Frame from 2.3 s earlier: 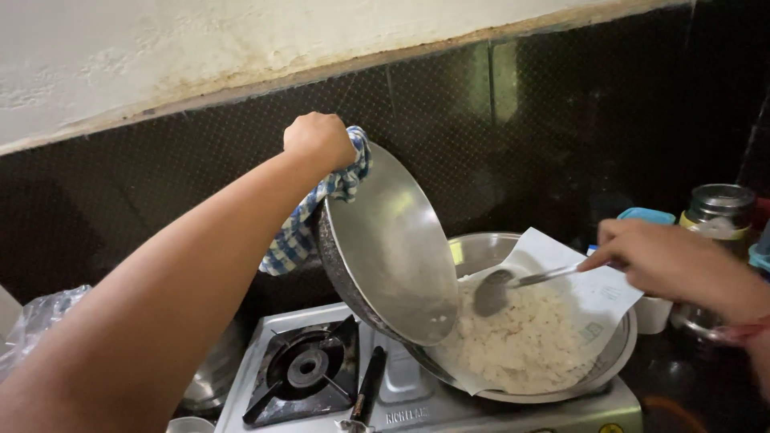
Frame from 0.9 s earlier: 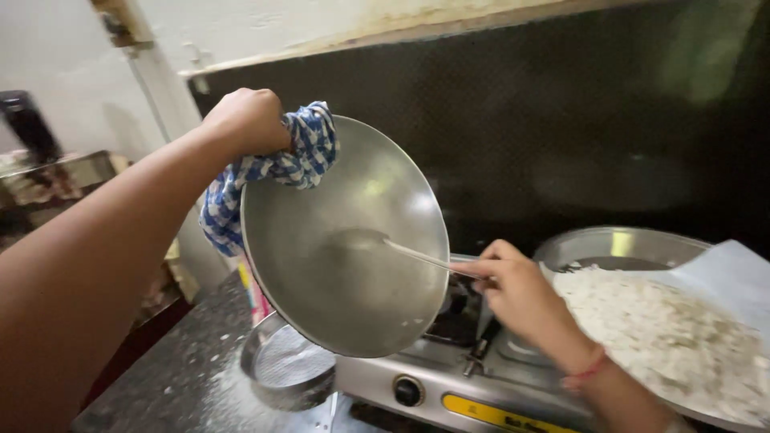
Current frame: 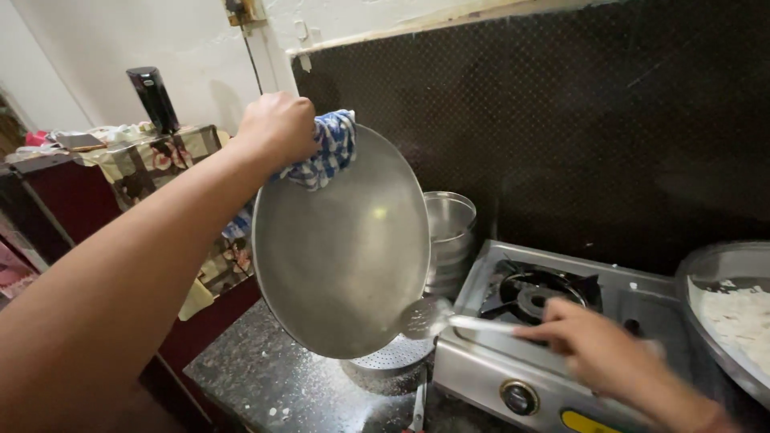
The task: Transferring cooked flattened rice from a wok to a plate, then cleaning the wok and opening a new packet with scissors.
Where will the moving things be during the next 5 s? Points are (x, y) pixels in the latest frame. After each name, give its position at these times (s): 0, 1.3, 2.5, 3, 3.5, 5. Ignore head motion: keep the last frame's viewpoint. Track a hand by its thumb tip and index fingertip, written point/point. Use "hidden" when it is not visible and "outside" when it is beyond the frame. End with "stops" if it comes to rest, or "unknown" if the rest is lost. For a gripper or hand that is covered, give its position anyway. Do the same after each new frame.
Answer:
steel wok: (340, 243) (431, 232) (546, 304) (547, 281) (555, 279) (615, 307)
steel slotted spoon: (472, 324) (691, 331) (753, 294) (707, 292) (703, 297) (581, 390)
blue and white checked cloth: (315, 156) (352, 181) (460, 279) (457, 286) (466, 292) (529, 429)
left hand: (302, 143)/(295, 134) (363, 151)/(344, 141) (465, 262)/(439, 266) (455, 263)/(434, 270) (459, 262)/(449, 265) (503, 393)/(507, 376)
right hand: (547, 358)/(511, 339) outside outside (760, 403)/(757, 363) (761, 418)/(759, 373) outside

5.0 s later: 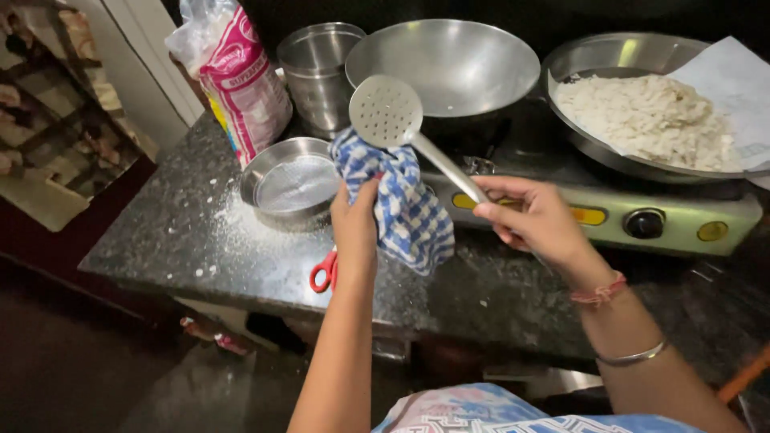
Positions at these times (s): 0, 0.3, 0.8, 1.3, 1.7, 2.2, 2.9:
steel slotted spoon: (423, 146) (426, 202) (373, 227) (328, 217) (337, 205) (333, 200) (326, 199)
blue and white checked cloth: (397, 202) (436, 263) (435, 277) (421, 281) (425, 281) (427, 285) (422, 272)
left hand: (372, 178)/(377, 167) (408, 248)/(412, 234) (415, 266)/(417, 250) (386, 254)/(409, 248) (387, 256)/(421, 252) (393, 257)/(423, 255) (397, 245)/(410, 240)
right hand: (482, 211)/(474, 182) (493, 268)/(480, 237) (429, 265)/(417, 243) (358, 238)/(342, 219) (359, 230)/(344, 212) (365, 245)/(363, 220) (389, 252)/(393, 226)

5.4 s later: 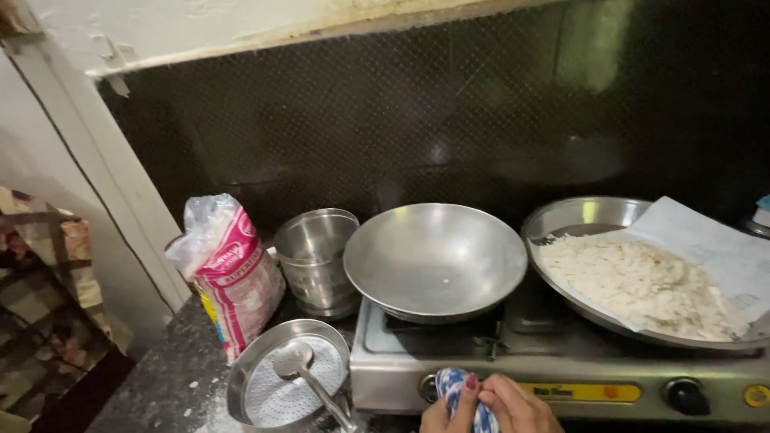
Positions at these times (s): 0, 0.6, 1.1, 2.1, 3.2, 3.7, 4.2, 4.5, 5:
blue and white checked cloth: (467, 399) (587, 391) (672, 299) (745, 279) (701, 308) (734, 306) (740, 307) (725, 310) (746, 302)
left hand: (474, 385)/(474, 387) (544, 347)/(550, 364) (654, 239)/(634, 271) (760, 210)/(671, 206) (675, 208)/(660, 226) (683, 211)/(683, 219) (723, 247)/(695, 224) (716, 232)/(681, 240) (753, 253)/(704, 233)
right hand: (485, 394)/(485, 389) (576, 330)/(573, 326) (695, 242)/(657, 222) outside/(740, 213) (730, 253)/(688, 227) (720, 261)/(676, 257) (724, 257)/(695, 248) (710, 266)/(685, 255) (736, 270)/(709, 255)

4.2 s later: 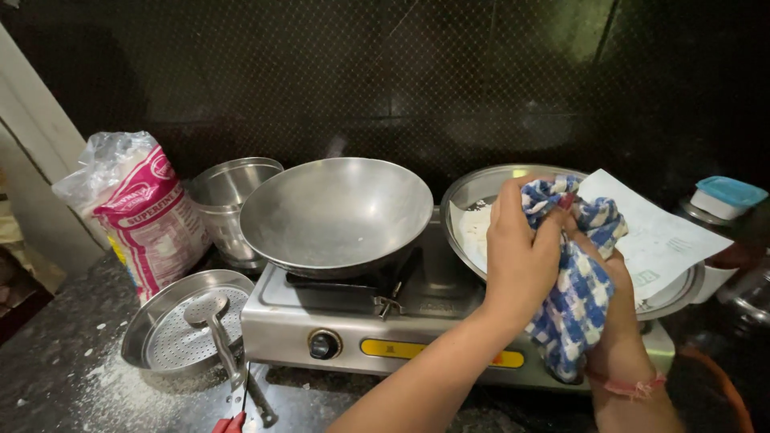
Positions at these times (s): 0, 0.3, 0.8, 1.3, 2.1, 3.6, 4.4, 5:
blue and white checked cloth: (574, 271) (566, 274) (588, 267) (689, 267) (565, 268) (473, 133) (347, 206) (416, 165)
left hand: (562, 208)/(544, 184) (556, 191)/(534, 200) (583, 215)/(556, 194) (593, 299)/(570, 265) (578, 245)/(541, 205) (478, 234)/(475, 219) (198, 208)/(215, 220) (193, 210)/(233, 226)
right hand: (575, 220)/(556, 211) (569, 230)/(554, 218) (595, 236)/(580, 221) (712, 236)/(704, 230) (601, 254)/(581, 241) (457, 143)/(476, 101) (343, 219)/(330, 206) (390, 174)/(389, 184)

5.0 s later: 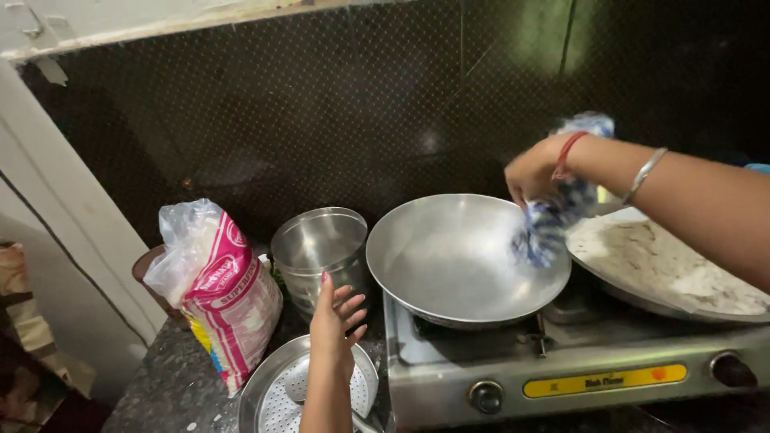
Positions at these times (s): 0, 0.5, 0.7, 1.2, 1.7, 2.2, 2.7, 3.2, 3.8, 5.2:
blue and white checked cloth: (561, 198) (474, 284) (455, 244) (441, 292) (473, 229) (426, 255) (436, 270) (501, 232) (433, 255) (491, 374)
left hand: (325, 278)/(351, 287) (332, 274)/(360, 284) (329, 276)/(359, 286) (328, 277)/(361, 289) (332, 279)/(363, 293) (338, 279)/(370, 292) (337, 286)/(372, 295) (341, 285)/(374, 294) (341, 278)/(369, 287) (398, 320)/(414, 324)
right hand: (531, 211)/(525, 221) (476, 265)/(453, 264) (445, 226)/(427, 212) (450, 278)/(414, 280) (478, 228)/(455, 230) (426, 229)/(411, 237) (424, 269)/(407, 244) (469, 222)/(457, 223) (422, 214)/(407, 223) (439, 348)/(432, 312)

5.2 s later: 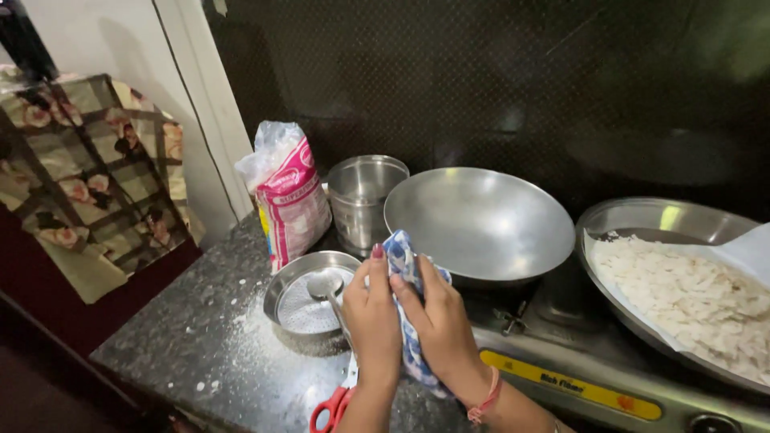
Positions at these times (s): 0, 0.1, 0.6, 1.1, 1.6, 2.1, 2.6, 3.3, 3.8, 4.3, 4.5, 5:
blue and white checked cloth: (410, 301) (404, 309) (369, 363) outside (384, 422) outside (399, 429) (399, 429) hidden hidden hidden hidden
heap of white flattened rice: (692, 301) (692, 301) (692, 301) (692, 301) (692, 301) (692, 301) (692, 301) (692, 301) (662, 308) (689, 319) (697, 322) (712, 343)
left hand: (377, 252)/(395, 264) (373, 255)/(389, 271) (367, 294)/(380, 292) (365, 365)/(366, 369) (352, 384)/(355, 379) (363, 378)/(363, 372) (381, 388)/(382, 379) (623, 401)/(630, 376) (713, 363)/(703, 323) (722, 366)/(690, 298) (714, 370)/(683, 292) (687, 350)/(646, 285)
right hand: (397, 281)/(409, 258) (393, 285)/(403, 270) (374, 317)/(388, 306) (379, 406)/(397, 384) (424, 427)/(411, 412) (437, 428)/(431, 407) (530, 376)/(542, 371) (681, 343)/(703, 330) (715, 361)/(715, 320) (724, 354)/(720, 316) (717, 346)/(706, 307) (701, 347)/(684, 306)

